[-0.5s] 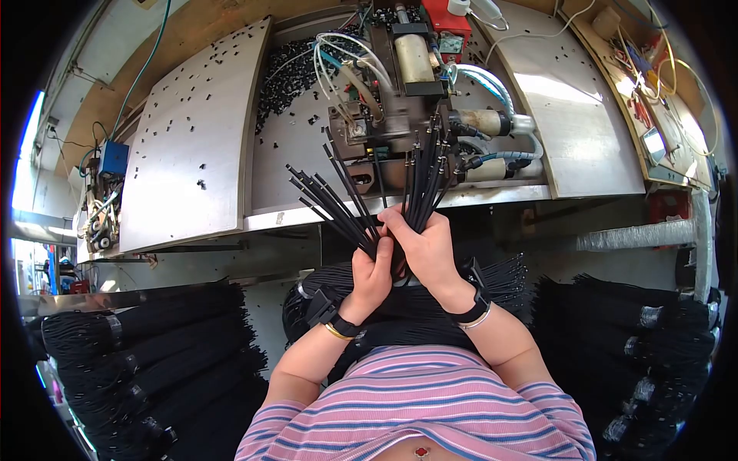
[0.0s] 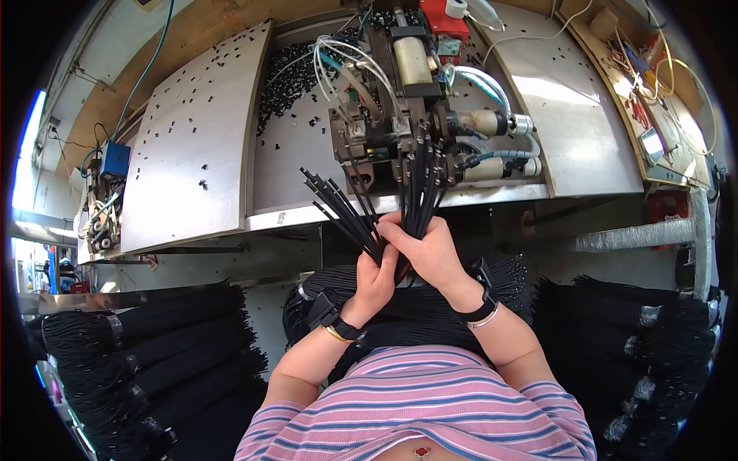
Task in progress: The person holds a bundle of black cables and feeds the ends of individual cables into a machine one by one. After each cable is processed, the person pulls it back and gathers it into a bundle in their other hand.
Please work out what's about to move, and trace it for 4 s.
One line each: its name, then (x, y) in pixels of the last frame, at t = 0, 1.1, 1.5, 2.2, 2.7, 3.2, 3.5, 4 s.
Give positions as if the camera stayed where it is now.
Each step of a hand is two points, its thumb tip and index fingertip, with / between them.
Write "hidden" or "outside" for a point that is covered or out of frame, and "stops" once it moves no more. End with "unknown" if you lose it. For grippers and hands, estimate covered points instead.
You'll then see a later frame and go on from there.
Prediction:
bundle of black cables: (348, 216) (349, 217) (345, 207) (348, 207) (332, 196) (347, 206) (348, 205) (352, 198)
bundle of black cables: (422, 190) (434, 200) (431, 182) (440, 193) (429, 174) (433, 189) (432, 186) (417, 182)
left hand: (389, 243)/(400, 235) (394, 244)/(402, 239) (386, 238)/(396, 236) (389, 237)/(399, 245) (375, 223)/(386, 233) (387, 235)/(398, 239) stops
right hand: (388, 225)/(384, 227) (392, 232)/(388, 234) (392, 216)/(388, 220) (395, 223)/(390, 226) (389, 202)/(384, 210) (392, 220)/(387, 222) (393, 221)/(391, 225) (386, 222)/(383, 223)

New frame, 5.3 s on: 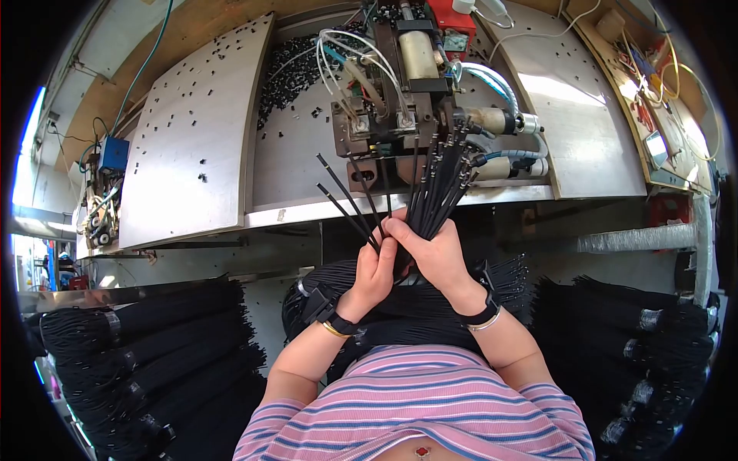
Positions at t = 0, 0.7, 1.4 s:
bundle of black cables: (355, 212) (343, 195) (347, 204)
bundle of black cables: (437, 191) (424, 168) (430, 175)
left hand: (387, 234)/(401, 218) (376, 219)/(389, 205) (382, 228)/(398, 220)
right hand: (393, 222)/(388, 223) (384, 199)/(380, 205) (390, 209)/(386, 214)

